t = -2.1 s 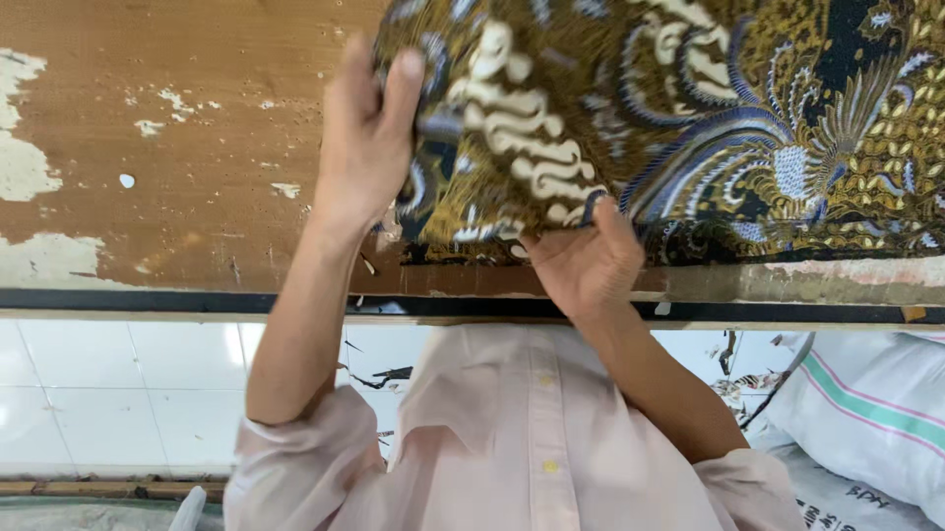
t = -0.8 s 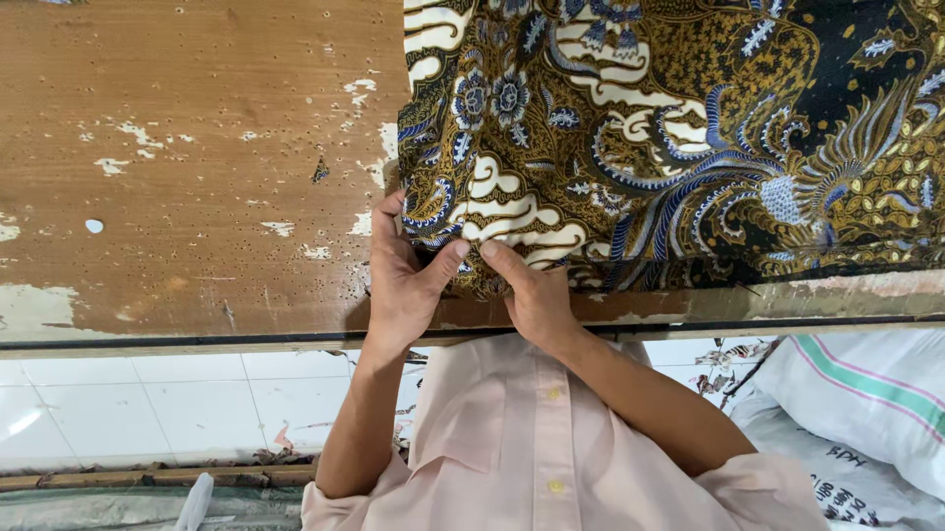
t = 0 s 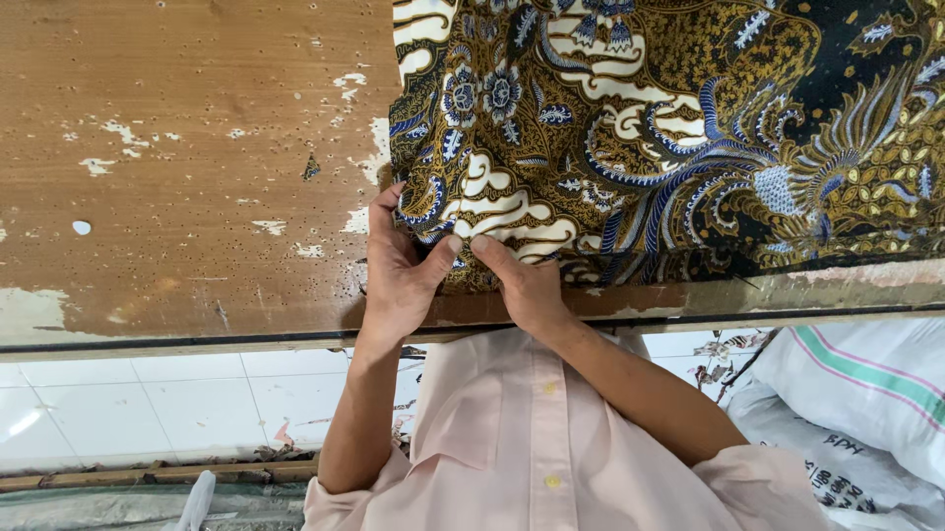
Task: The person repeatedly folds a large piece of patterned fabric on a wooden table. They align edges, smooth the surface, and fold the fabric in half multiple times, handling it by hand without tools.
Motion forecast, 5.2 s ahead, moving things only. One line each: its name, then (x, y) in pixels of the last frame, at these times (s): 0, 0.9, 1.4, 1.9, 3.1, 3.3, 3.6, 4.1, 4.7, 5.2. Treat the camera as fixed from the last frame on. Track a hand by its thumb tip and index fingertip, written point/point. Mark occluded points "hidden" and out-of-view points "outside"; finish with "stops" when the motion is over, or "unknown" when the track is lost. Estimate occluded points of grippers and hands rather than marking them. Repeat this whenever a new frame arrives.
gold and navy batik fabric panel: (694, 111) (698, 103) (781, 136) (776, 140) (765, 148) (733, 142) (830, 81) (877, 47) outside outside
left hand: (453, 235)/(415, 185) (453, 306)/(440, 298) (715, 282)/(705, 267) (721, 256)/(718, 254) (741, 263)/(738, 257) (721, 262)/(716, 256) (742, 285)/(725, 275) (930, 301)/(915, 288) outside outside
right hand: (477, 250)/(473, 239) (940, 221)/(914, 236) outside (803, 251)/(774, 248) (753, 261)/(731, 259) (732, 256)/(713, 262) (771, 266)/(775, 288) outside outside outside

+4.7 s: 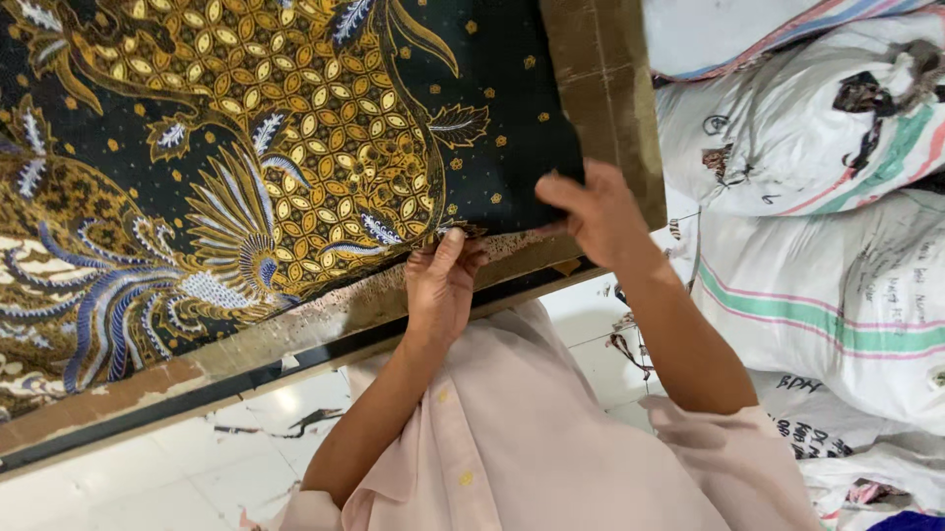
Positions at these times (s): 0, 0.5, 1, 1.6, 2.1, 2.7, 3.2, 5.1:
gold and navy batik fabric panel: (236, 162) (266, 179) (272, 178) (264, 181) (207, 155) (43, 150) (54, 125) outside
left hand: (451, 235)/(452, 227) (454, 240)/(460, 228) (460, 241)/(461, 231) (466, 244)/(465, 237) (424, 285)/(440, 273) outside outside outside
right hand: (548, 175)/(542, 169) (509, 220)/(506, 222) (497, 231)/(497, 228) (492, 231)/(487, 237) (494, 229)/(520, 219) outside outside unknown

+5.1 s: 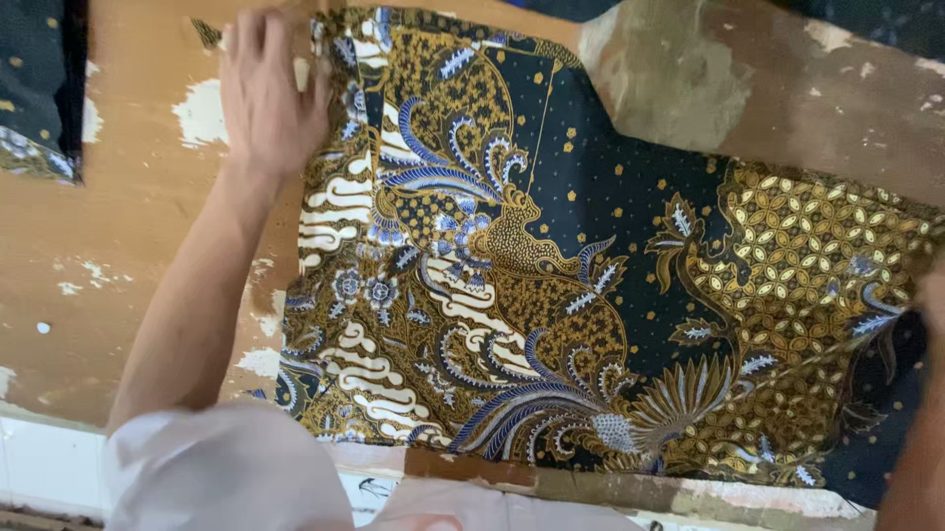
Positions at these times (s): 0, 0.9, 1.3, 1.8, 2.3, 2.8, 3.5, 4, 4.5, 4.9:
gold and navy batik fabric panel: (591, 288) (596, 294) (704, 335) (719, 359) (714, 398) (689, 369) (720, 313) (693, 300) (711, 265) (737, 256)
left hand: (324, 81)/(313, 33) (493, 273)/(500, 234) (711, 433)/(730, 395) outside/(838, 528) outside/(667, 524) (578, 431)/(587, 420) (700, 351)/(717, 331) (785, 198)/(823, 154) (788, 132)/(791, 121) (784, 116)/(786, 106)

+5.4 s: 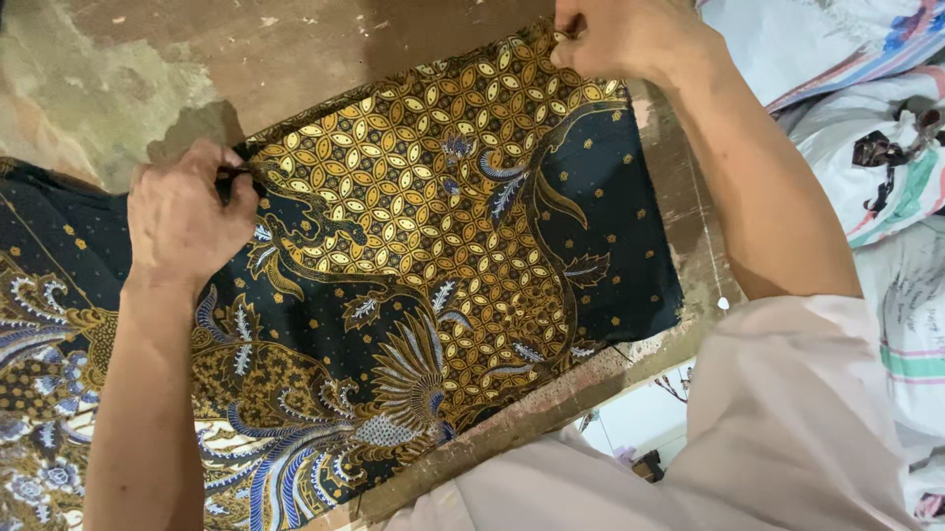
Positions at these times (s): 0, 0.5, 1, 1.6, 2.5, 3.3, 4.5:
gold and navy batik fabric panel: (325, 302) (333, 305) (374, 300) (431, 320) (408, 389) (418, 397) (404, 387)
left hand: (240, 179)/(233, 169) (229, 211)/(219, 191) (405, 463)/(395, 444) (636, 369)/(619, 314) (497, 431)/(490, 420) (485, 429)/(486, 425) outside/(362, 530)
right hand: (554, 60)/(560, 23) (592, 44)/(591, 13) (674, 189)/(698, 183) (746, 251)/(743, 244) (524, 406)/(535, 388) (537, 387)/(533, 391) (492, 379)/(476, 337)

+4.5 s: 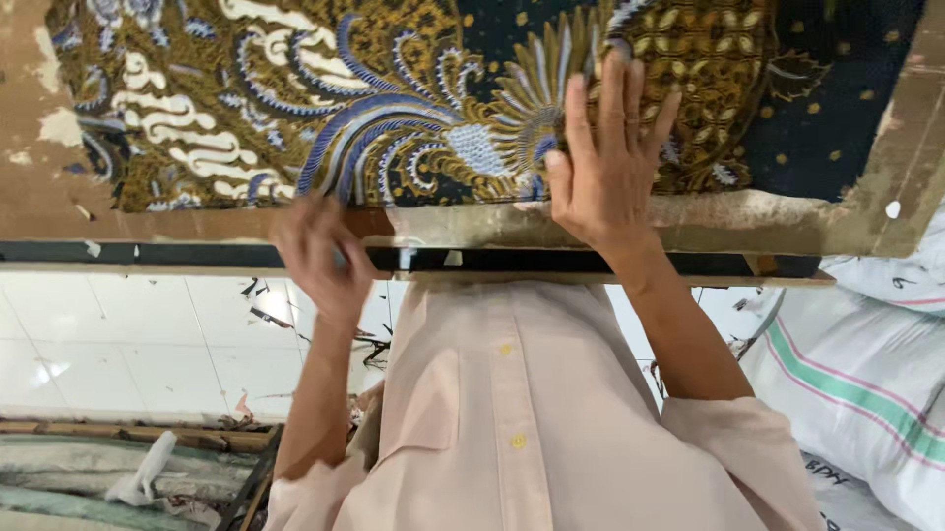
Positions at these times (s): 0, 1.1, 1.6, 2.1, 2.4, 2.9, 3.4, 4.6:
gold and navy batik fabric panel: (465, 89) (382, 17) outside outside outside outside outside outside
left hand: (343, 230)/(342, 206) (230, 101)/(184, 23) (372, 92)/(359, 6) (464, 13)/outside outside (535, 1)/outside outside (703, 196)/(775, 137)
right hand: (560, 143)/(579, 74) (436, 158)/(465, 94) (443, 121)/(451, 79) (716, 48)/(669, 46) (609, 40)/(643, 9) (673, 13)/outside outside outside

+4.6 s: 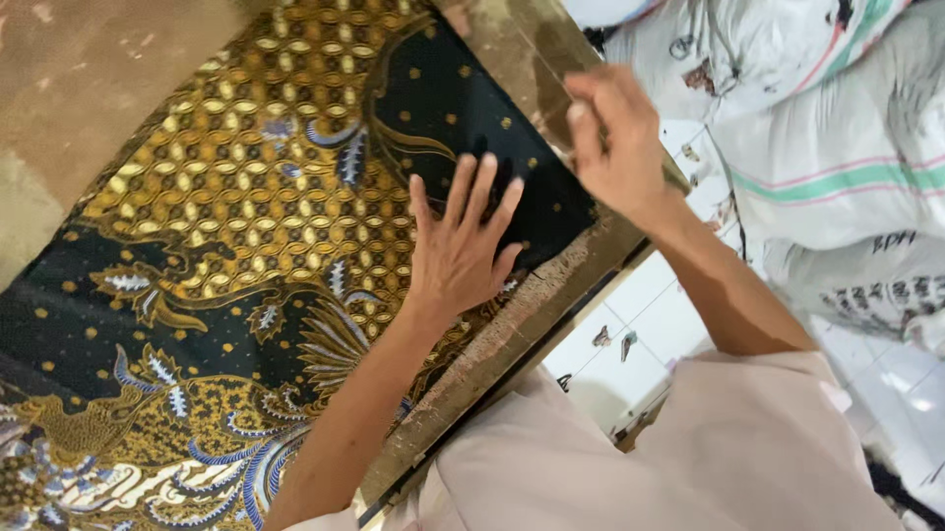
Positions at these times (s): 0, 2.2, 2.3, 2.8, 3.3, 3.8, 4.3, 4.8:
gold and navy batik fabric panel: (251, 295) (253, 258) (255, 255) (252, 284) (260, 312) (227, 334) (263, 312) (266, 294)
left hand: (514, 249)/(509, 187) (270, 140)/(242, 92) (356, 192)/(347, 144) (485, 221)/(462, 158) (394, 308)/(365, 284) (238, 264)/(175, 232) (242, 274)/(177, 248) outside

